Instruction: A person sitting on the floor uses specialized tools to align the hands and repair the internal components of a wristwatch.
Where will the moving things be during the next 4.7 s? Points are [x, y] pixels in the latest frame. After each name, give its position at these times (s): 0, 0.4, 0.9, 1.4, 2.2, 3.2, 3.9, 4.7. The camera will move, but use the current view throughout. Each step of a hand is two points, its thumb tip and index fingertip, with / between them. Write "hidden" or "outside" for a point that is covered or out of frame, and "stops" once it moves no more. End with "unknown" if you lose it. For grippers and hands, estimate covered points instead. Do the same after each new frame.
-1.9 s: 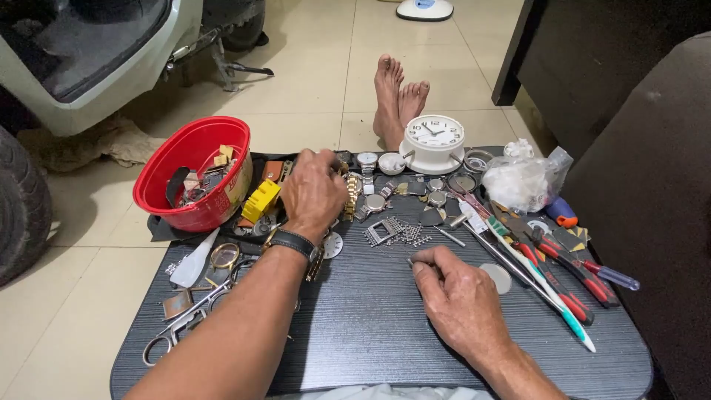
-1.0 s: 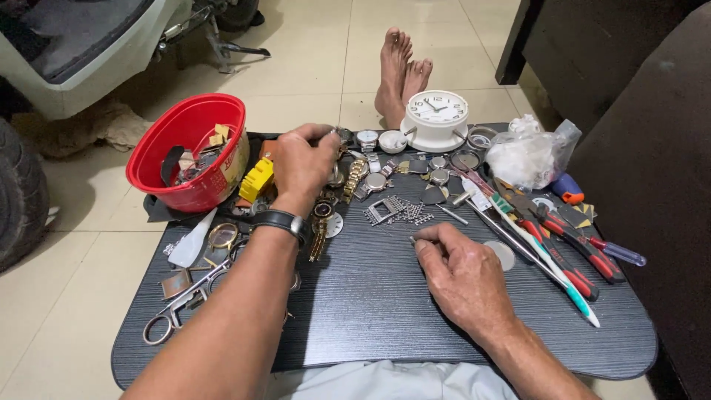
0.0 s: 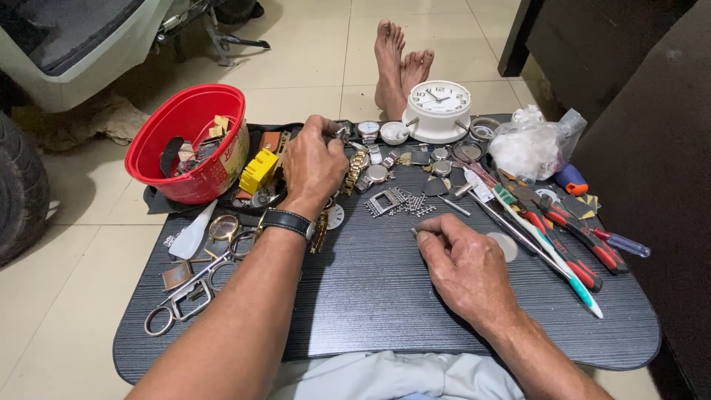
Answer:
small silver wristwatch with white dial: [337, 134] [361, 157] [403, 196] [425, 217] [424, 214] [423, 215] [428, 218] [430, 219]
thin metal watch tool: [414, 231] [414, 231] [448, 204] [449, 209] [450, 217] hidden hidden hidden
left hand: [330, 143]/[333, 129] [351, 138]/[349, 122] [405, 191]/[410, 175] [423, 229]/[419, 203] [422, 229]/[422, 206] [420, 228]/[421, 206] [423, 230]/[424, 208] [424, 230]/[427, 208]
right hand: [425, 241]/[418, 234] [425, 241]/[418, 234] [456, 219]/[449, 207] [453, 219]/[447, 223] [455, 224]/[453, 214] [456, 217]/[451, 217] stops

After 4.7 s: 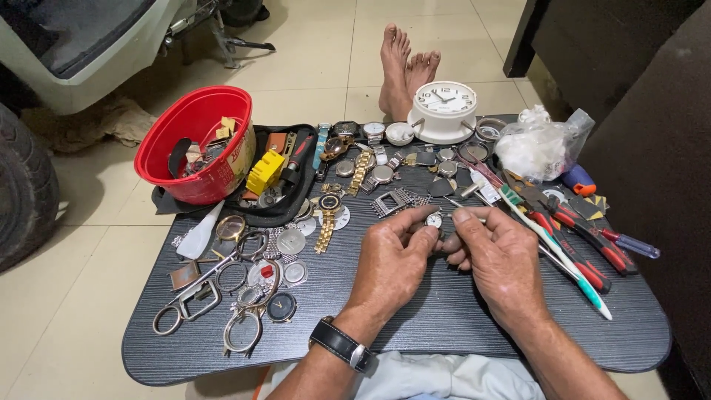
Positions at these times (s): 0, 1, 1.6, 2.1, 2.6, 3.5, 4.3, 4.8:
small silver wristwatch with white dial: [434, 220] [430, 216] [436, 216] [430, 214] [427, 217] [428, 217] [443, 268] [449, 261]
left hand: [428, 231]/[431, 209] [424, 230]/[423, 204] [424, 233]/[426, 205] [428, 226]/[427, 206] [427, 237]/[424, 202] [428, 229]/[424, 207] [440, 233]/[449, 245] [432, 242]/[440, 239]
right hand: [462, 213]/[455, 216] [456, 216]/[450, 223] [448, 218]/[442, 222] [460, 215]/[454, 219] [458, 216]/[452, 221] [456, 216]/[452, 220] [454, 215]/[449, 219] [458, 213]/[457, 216]

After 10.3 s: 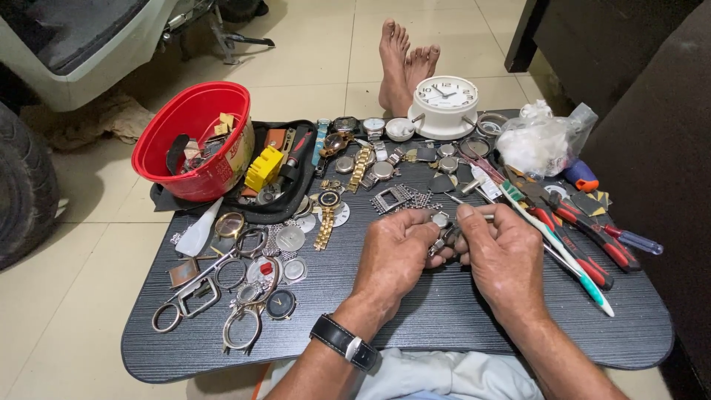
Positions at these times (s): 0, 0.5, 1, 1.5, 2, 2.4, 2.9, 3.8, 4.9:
left hand: [432, 227]/[436, 218] [430, 227]/[435, 218] [432, 229]/[437, 216] [440, 227]/[438, 215] [441, 230]/[436, 218] [446, 232]/[439, 222] [443, 232]/[438, 222] [439, 234]/[438, 223] [433, 226]/[431, 221]

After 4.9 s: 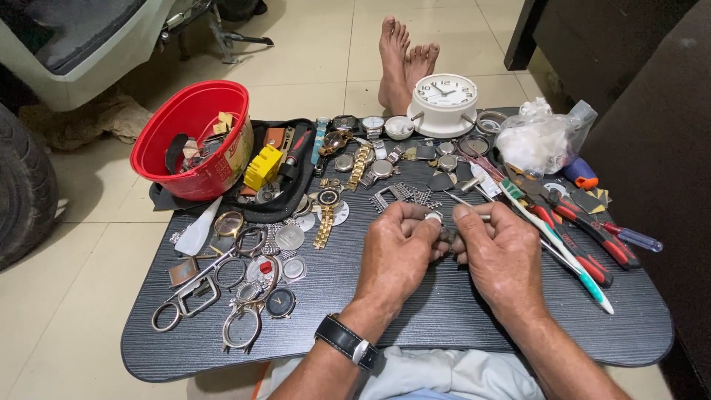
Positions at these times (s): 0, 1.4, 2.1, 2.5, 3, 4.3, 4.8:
small silver wristwatch with white dial: [434, 218] [438, 226] [431, 223] [433, 222] [436, 224] [440, 222] [451, 214]
left hand: [432, 224]/[430, 219] [422, 215]/[423, 214] [417, 212]/[422, 210] [417, 213]/[422, 212] [418, 215]/[424, 214] [441, 236]/[436, 220] [448, 233]/[437, 219]
right hand: [457, 209]/[455, 216] [451, 209]/[449, 217] [457, 208]/[453, 216] [452, 207]/[448, 214] [448, 211]/[446, 218] [452, 217]/[451, 202] [463, 212]/[465, 196]

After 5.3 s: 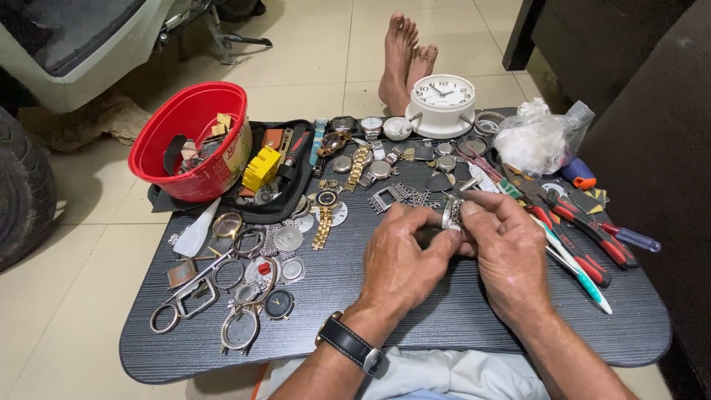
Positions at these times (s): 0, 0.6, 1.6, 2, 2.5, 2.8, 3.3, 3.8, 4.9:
small silver wristwatch with white dial: [452, 214] [427, 209] [431, 210] [435, 216] [437, 216] [436, 216] [434, 216] [434, 210] [438, 215]
left hand: [452, 239]/[446, 230] [421, 215]/[427, 220] [428, 214]/[436, 220] [428, 218]/[438, 223] [432, 219]/[442, 223] [434, 219]/[444, 222] [432, 222]/[442, 219] [434, 213]/[442, 218] [434, 214]/[437, 217]
right hand: [471, 210]/[471, 197] [456, 216]/[455, 210] [452, 212]/[448, 211] [454, 214]/[448, 214] stops

